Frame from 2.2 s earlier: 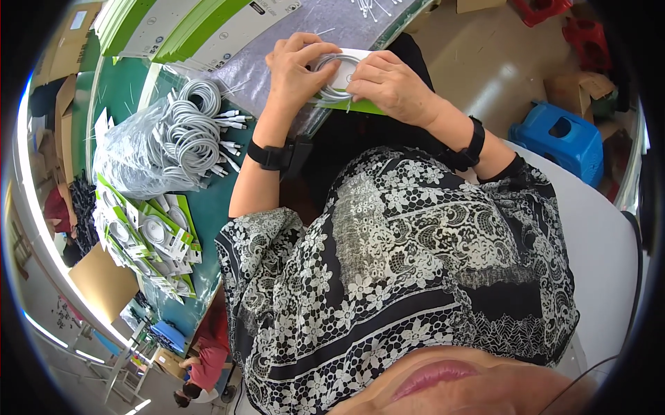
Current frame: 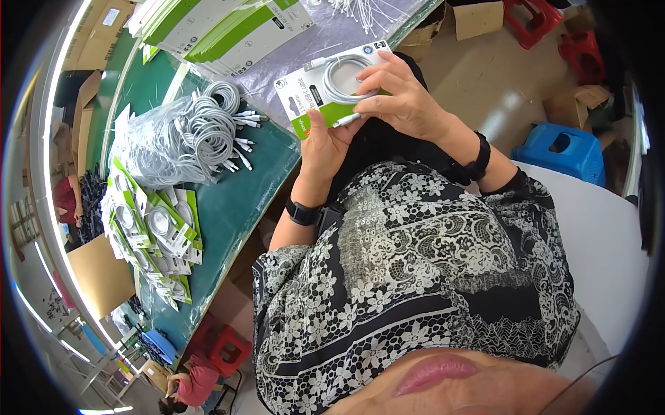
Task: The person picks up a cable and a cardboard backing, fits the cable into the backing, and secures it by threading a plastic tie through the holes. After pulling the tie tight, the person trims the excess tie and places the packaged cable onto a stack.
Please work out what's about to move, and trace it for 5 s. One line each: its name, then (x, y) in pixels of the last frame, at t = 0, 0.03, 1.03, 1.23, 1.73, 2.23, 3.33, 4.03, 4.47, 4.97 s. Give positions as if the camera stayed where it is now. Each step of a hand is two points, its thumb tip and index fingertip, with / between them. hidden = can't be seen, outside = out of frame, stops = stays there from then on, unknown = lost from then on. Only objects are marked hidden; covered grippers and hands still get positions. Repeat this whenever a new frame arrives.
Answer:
green and white cardboard backing: (332, 88) (333, 88) (326, 84) (323, 82) (313, 95) (313, 95) (258, 45) (258, 40) (298, 52) (228, 92)
coiled white USB cable: (348, 79) (347, 79) (344, 74) (343, 72) (324, 91) (315, 93) hidden hidden (290, 48) (223, 84)
white plastic zip tie: hidden hidden hidden hidden hidden hidden (398, 14) (319, 65) (283, 93) (257, 116)
left hand: (310, 106)/(337, 84) (310, 106)/(336, 84) (339, 108)/(333, 86) (337, 106)/(331, 85) (316, 119)/(308, 101) (305, 121)/(299, 102) (272, 86)/(280, 83) (283, 80)/(286, 77) (280, 88)/(301, 72) (226, 127)/(232, 105)
right hand: (370, 108)/(362, 106) (369, 107)/(362, 105) (366, 97)/(358, 95) (365, 96)/(357, 94) (375, 74)/(370, 61) (403, 12)/(411, 7) outside (361, 54)/(356, 48) (331, 61)/(320, 52) (267, 75)/(253, 65)

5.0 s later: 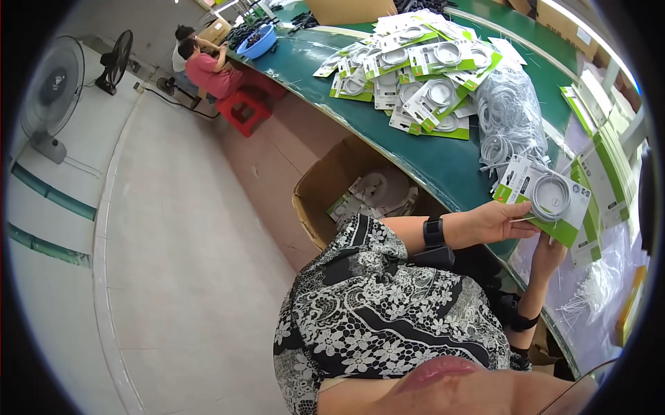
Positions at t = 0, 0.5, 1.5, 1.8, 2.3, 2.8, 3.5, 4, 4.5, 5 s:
green and white cardboard backing: (543, 198) (542, 194) (546, 275) (550, 280) (545, 284) (540, 282) (557, 226) (554, 226) (547, 270) (561, 248)
coiled white USB cable: (550, 195) (551, 195) hidden hidden hidden hidden (564, 241) (559, 242) (557, 281) (563, 257)
white plastic zip tie: (523, 219) (534, 227) (562, 248) (567, 252) (563, 262) (566, 251) (559, 258) (558, 263) (564, 239) (539, 270)
left hand: (527, 200)/(537, 204) (523, 221)/(530, 214) (541, 256)/(554, 247) (546, 257)/(560, 248) (542, 261)/(555, 252) (540, 262)/(554, 253) (543, 247)/(552, 219) (538, 245)/(546, 212) (534, 262)/(546, 250) (540, 250)/(553, 239)
right hand: (545, 226)/(555, 216) (533, 236)/(535, 223) (528, 267)/(539, 257) (563, 273)/(557, 244) (555, 266)/(548, 242) (546, 263)/(543, 246) (556, 277)/(565, 270) (551, 287)/(563, 274) (550, 283)/(561, 273) (563, 286)/(573, 280)

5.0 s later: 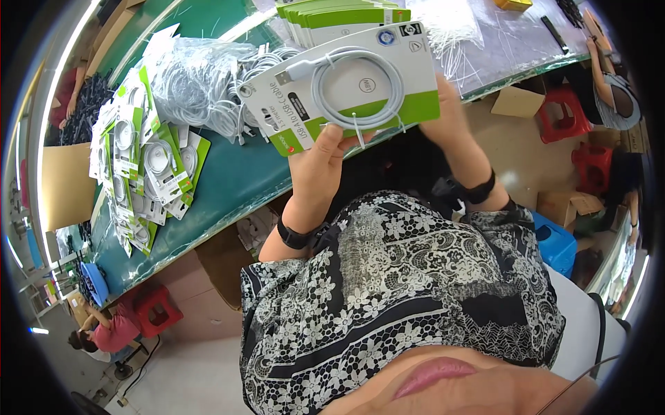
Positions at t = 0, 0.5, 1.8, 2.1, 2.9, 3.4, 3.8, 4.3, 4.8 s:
green and white cardboard backing: (343, 88) (354, 87) (357, 91) (362, 87) (357, 90) (359, 99) (367, 109) (375, 115) (375, 137)
coiled white USB cable: (356, 88) (363, 84) (359, 82) (361, 85) (359, 83) (361, 94) (376, 109) (381, 117) (384, 139)
white plastic zip tie: (357, 130) (362, 113) hidden hidden hidden (363, 111) (370, 132) (375, 139) hidden
left hand: (331, 125)/(327, 97) (342, 116)/(349, 99) (346, 128)/(345, 135) (348, 111)/(341, 105) (339, 120)/(358, 123) (332, 111)/(349, 106) (340, 127)/(359, 121) (347, 130)/(367, 127) (347, 136)/(356, 132)
right hand: (399, 90)/(400, 72) (371, 105)/(372, 83) (364, 111)/(360, 107) (364, 115)/(361, 114) (362, 109)/(358, 106) (377, 121)/(365, 110) (379, 114)/(373, 95) (401, 105)/(381, 94) (395, 111)/(394, 102)

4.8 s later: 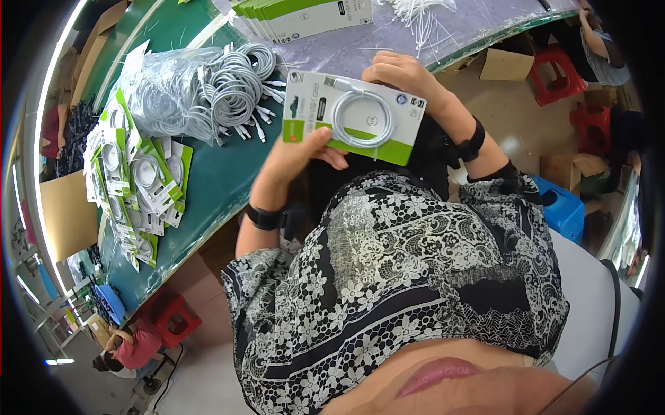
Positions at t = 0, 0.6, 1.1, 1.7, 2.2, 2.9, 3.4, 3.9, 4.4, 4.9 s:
green and white cardboard backing: (353, 117) (339, 58) (355, 59) (349, 60) (353, 55) (320, 37) (319, 38) (340, 43) (325, 37) (324, 32)
coiled white USB cable: (363, 118) (352, 68) (367, 66) (357, 67) (351, 54) hidden hidden (338, 44) (346, 51) (347, 48)
white plastic zip tie: hidden hidden hidden (421, 45) (432, 36) (336, 63) (335, 65) (345, 77) hidden hidden
left hand: (322, 121)/(333, 115) (353, 91)/(354, 77) (365, 92)/(361, 72) (353, 82)/(348, 67) (347, 71)/(354, 58) (316, 64)/(326, 57) (316, 65)/(324, 60) (333, 64)/(344, 50) (339, 70)/(337, 51) (345, 73)/(341, 51)
right hand: (371, 86)/(368, 78) (365, 67)/(363, 45) (361, 66)/(366, 37) (426, 32)/(440, 36) (436, 21)/(436, 20) (366, 66)/(362, 61) (365, 70)/(362, 65) (385, 70)/(375, 55) (381, 85)/(368, 79) (377, 88)/(370, 81)

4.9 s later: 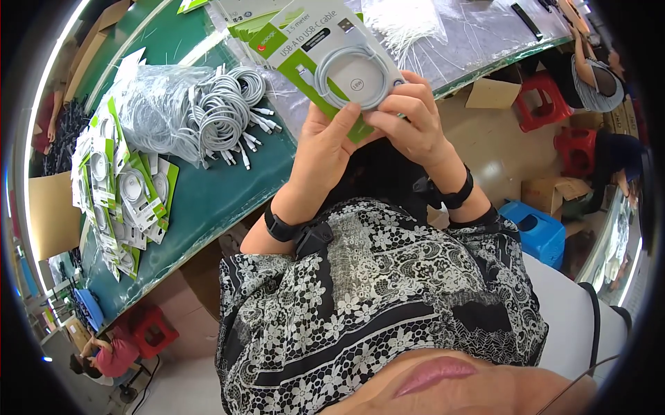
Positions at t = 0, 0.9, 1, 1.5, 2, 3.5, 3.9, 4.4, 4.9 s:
green and white cardboard backing: (330, 60) (384, 145) (352, 149) (393, 179) (422, 198) (322, 59) (339, 62) (395, 94) (428, 157)
white plastic zip tie: hidden (304, 107) (300, 104) (308, 113) (340, 180) hidden hidden (309, 83) (357, 165)
white plastic zip tie: hidden (352, 68) (350, 68) (370, 89) (489, 124) (365, 97) (386, 89) (413, 79) (441, 69)
left hand: (348, 104)/(345, 81) (386, 137)/(377, 106) (367, 134)/(358, 98) (368, 145)/(362, 109) (387, 163)/(392, 139) (349, 105)/(340, 87) (351, 106)/(342, 94) (359, 114)/(352, 90) (379, 138)/(383, 120)
right hand: (377, 120)/(372, 114) (384, 123)/(394, 107) (387, 123)/(394, 111) (383, 141)/(377, 133) (381, 146)/(375, 121) (381, 102)/(375, 92) (379, 100)/(375, 91) (375, 104)/(375, 92) (382, 113)/(384, 98)

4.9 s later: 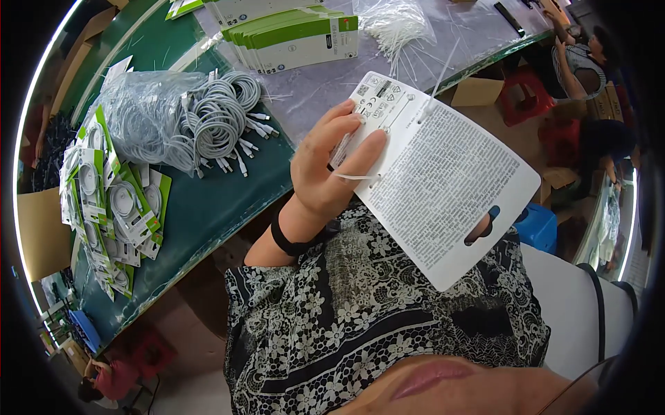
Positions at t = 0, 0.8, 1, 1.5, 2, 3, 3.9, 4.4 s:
green and white cardboard backing: (431, 171) (340, 86) (339, 79) (327, 72) (337, 94) (107, 158) (97, 173) (97, 173)
coiled white USB cable: hidden (354, 102) (354, 97) (336, 85) (343, 104) (100, 158) (95, 172) (95, 172)
white plastic zip tie: (441, 79) (368, 139) (366, 125) hidden hidden hidden hidden hidden
coiled white USB cable: hidden hidden hidden hidden hidden hidden (275, 125) (316, 81)
left hand: (377, 148)/(382, 132) (350, 130)/(351, 101) (348, 124)/(348, 97) (329, 109)/(331, 90) (337, 127)/(340, 108) (116, 173)/(124, 162) (265, 133)/(271, 114) (312, 137)/(311, 122)
right hand: (380, 124)/(382, 109) (373, 117)/(369, 98) (374, 107)/(371, 88) (369, 122)/(360, 106) (376, 98)/(367, 78) (353, 110)/(343, 113) (301, 149)/(284, 154) (329, 100)/(311, 96)

